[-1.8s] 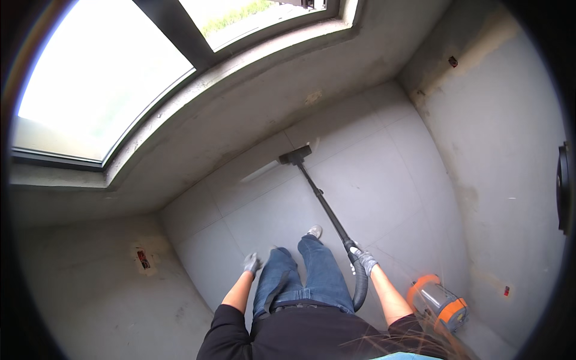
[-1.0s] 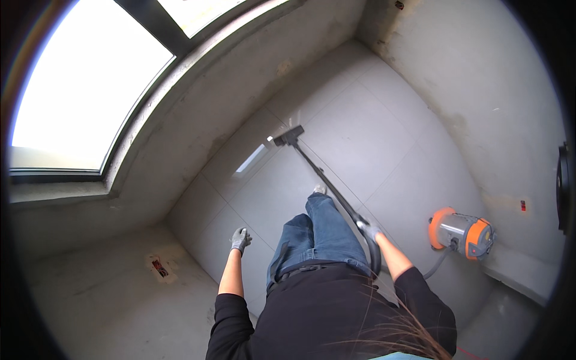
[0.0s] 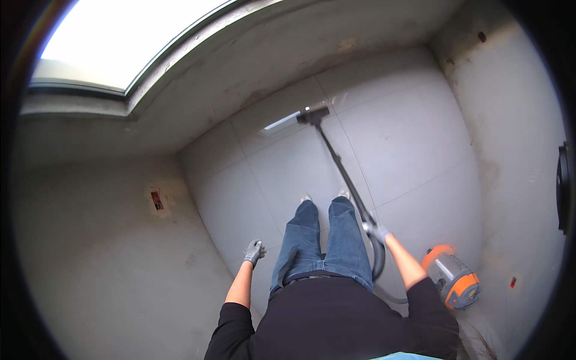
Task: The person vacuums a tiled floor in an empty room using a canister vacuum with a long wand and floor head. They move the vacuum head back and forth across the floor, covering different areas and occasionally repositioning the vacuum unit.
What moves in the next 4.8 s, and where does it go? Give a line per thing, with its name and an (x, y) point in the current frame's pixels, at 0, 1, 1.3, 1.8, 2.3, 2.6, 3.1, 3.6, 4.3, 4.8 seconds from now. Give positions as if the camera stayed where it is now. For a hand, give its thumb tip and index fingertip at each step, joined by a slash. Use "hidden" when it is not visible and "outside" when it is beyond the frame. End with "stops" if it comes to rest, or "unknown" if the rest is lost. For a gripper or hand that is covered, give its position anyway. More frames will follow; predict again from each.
vacuum wand with floor head and hose: (343, 173) (348, 199) (351, 185) (276, 158) (343, 217) (331, 148) (359, 199) (370, 113) (364, 107) (363, 106)
left hand: (261, 240)/(261, 239) (265, 263)/(268, 265) (273, 262)/(277, 264) (254, 255)/(255, 253) (258, 247)/(261, 248) (236, 217)/(237, 214) (254, 225)/(257, 226) (282, 97)/(283, 95) unknown
right hand: (363, 228)/(371, 216) (384, 257)/(391, 246) (407, 225)/(412, 207) (316, 184)/(316, 168) (357, 280)/(370, 268) (344, 195)/(356, 184) (363, 263)/(375, 255) (385, 162)/(393, 156) (380, 163)/(394, 163) (378, 157)/(393, 167)

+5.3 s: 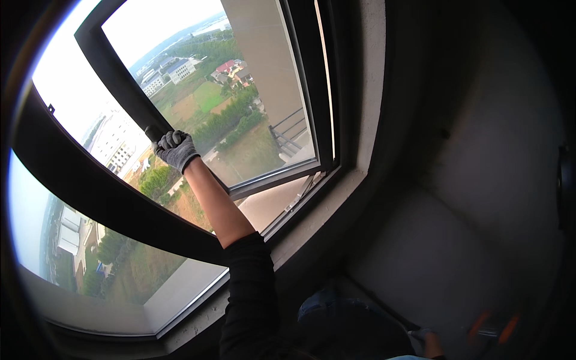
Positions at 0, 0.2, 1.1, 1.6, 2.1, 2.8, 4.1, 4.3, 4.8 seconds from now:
vacuum wand with floor head and hose: (378, 302) (385, 301) (374, 308) (355, 299) (395, 316) (393, 274) (428, 216) (430, 214) (435, 253)
dark-framed casement window sash: (209, 90) (206, 108) (267, 165) stops
left hand: (152, 141)/(165, 150) (151, 159)/(170, 169) (236, 243)/(235, 244) (356, 321)/(354, 328) (407, 350)/(401, 353) (385, 297)/(382, 281) (424, 236)/(422, 236) (427, 243)/(421, 242) (445, 288)/(434, 289)
right hand: (409, 333)/(418, 329) (416, 326)/(423, 316) (391, 351)/(403, 338) (363, 350)/(375, 340) outside/(416, 356) (388, 312)/(389, 309) (430, 235)/(425, 237) (439, 237)/(434, 242) (466, 282)/(461, 286)

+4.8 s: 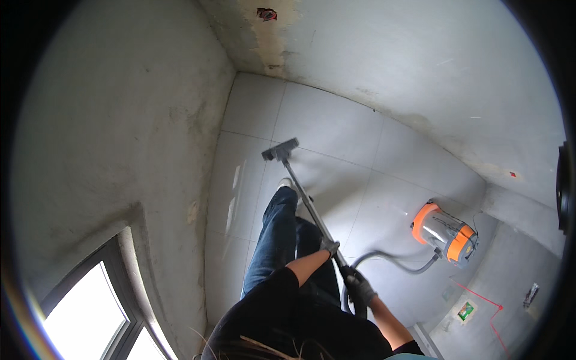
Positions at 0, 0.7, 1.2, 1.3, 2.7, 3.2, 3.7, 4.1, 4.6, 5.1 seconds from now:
vacuum wand with floor head and hose: (311, 207) (307, 140) (293, 134) (293, 134) (297, 95) (313, 84) (338, 99) (357, 113) (331, 98) (314, 94)
left hand: (340, 244)/(328, 243) (340, 155)/(338, 162) (328, 135)/(320, 144) (330, 136)/(326, 144) (341, 101)/(331, 111) (350, 84)/(338, 96) (376, 107)/(363, 116) (399, 124)/(387, 132) (367, 103)/(348, 112) (345, 102)/(328, 110)
right hand: (348, 277)/(350, 268) (370, 181)/(369, 162) (357, 153)/(353, 143) (359, 147)/(353, 139) (362, 106)/(362, 102) (376, 92)/(374, 88) (408, 118)/(405, 112) (432, 138)/(427, 129) (405, 115)/(401, 112) (377, 107)/(372, 108)

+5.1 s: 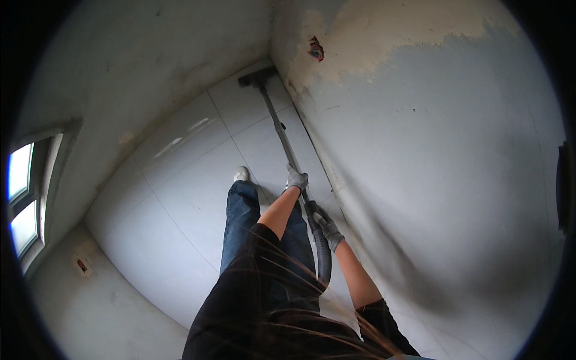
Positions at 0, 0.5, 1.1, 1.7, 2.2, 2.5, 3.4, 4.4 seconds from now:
vacuum wand with floor head and hose: (287, 148) (289, 177) (277, 198) (247, 174) (219, 189) (208, 198) (185, 234) (197, 257)
left hand: (305, 176)/(288, 167) (311, 215)/(302, 207) (304, 243)/(290, 237) (263, 201)/(255, 199) (250, 211)/(242, 209) (240, 224)/(236, 224) (210, 260)/(203, 255) (217, 277)/(207, 268)
right hand: (315, 215)/(314, 207) (317, 257)/(320, 247) (302, 282)/(308, 271) (255, 253)/(266, 239) (239, 249)/(246, 240) (228, 259)/(234, 246) (197, 305)/(207, 292) (203, 321)/(210, 312)

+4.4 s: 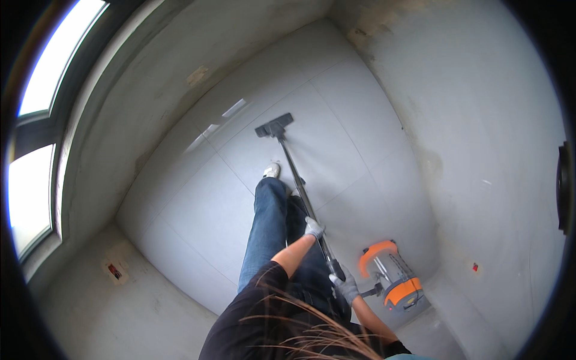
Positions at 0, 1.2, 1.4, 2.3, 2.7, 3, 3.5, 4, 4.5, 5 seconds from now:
vacuum wand with floor head and hose: (304, 196) (318, 119) (327, 126) (378, 161) (400, 114) (416, 130) (423, 177) (412, 215) (418, 198) (406, 207)
left hand: (325, 225)/(308, 219) (317, 149)/(308, 143) (323, 160)/(320, 158) (369, 181)/(366, 183) (390, 123)/(388, 124) (406, 145)/(403, 144) (414, 196)/(407, 194) (399, 243)/(393, 236) (397, 211)/(392, 206) (382, 221)/(378, 212)
right hand: (330, 278)/(337, 263) (321, 176)/(330, 172) (333, 188)/(338, 185) (384, 230)/(392, 213) (418, 155)/(419, 150) (430, 178)/(430, 174) (437, 234)/(438, 230) (422, 283)/(421, 279) (421, 256)/(413, 256) (410, 263)/(402, 262)

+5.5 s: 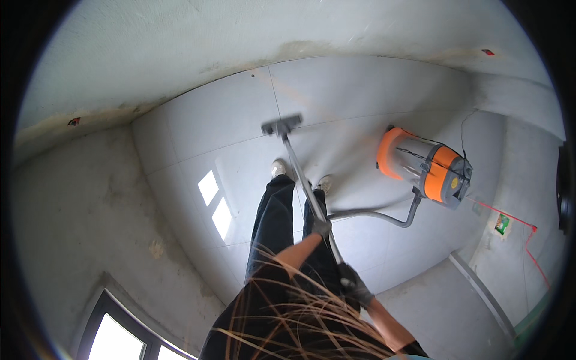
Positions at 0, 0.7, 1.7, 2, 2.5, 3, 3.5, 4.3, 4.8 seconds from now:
vacuum wand with floor head and hose: (310, 193) (302, 156) (304, 152) (332, 211) (250, 165) (304, 199) (378, 213) (334, 236) (348, 274)
left hand: (329, 222)/(314, 216) (316, 169)/(303, 169) (316, 166)/(303, 163) (353, 236)/(339, 234) (270, 166)/(263, 170) (331, 198)/(321, 202) (401, 223)/(389, 223) (346, 246)/(329, 236) (361, 280)/(345, 275)
right hand: (339, 280)/(347, 262) (329, 230)/(333, 214) (328, 226)/(332, 213) (367, 287)/(372, 273) (306, 212)/(304, 187) (372, 238)/(370, 221) (427, 267)/(427, 252) (365, 294)/(367, 280) (379, 318)/(381, 307)

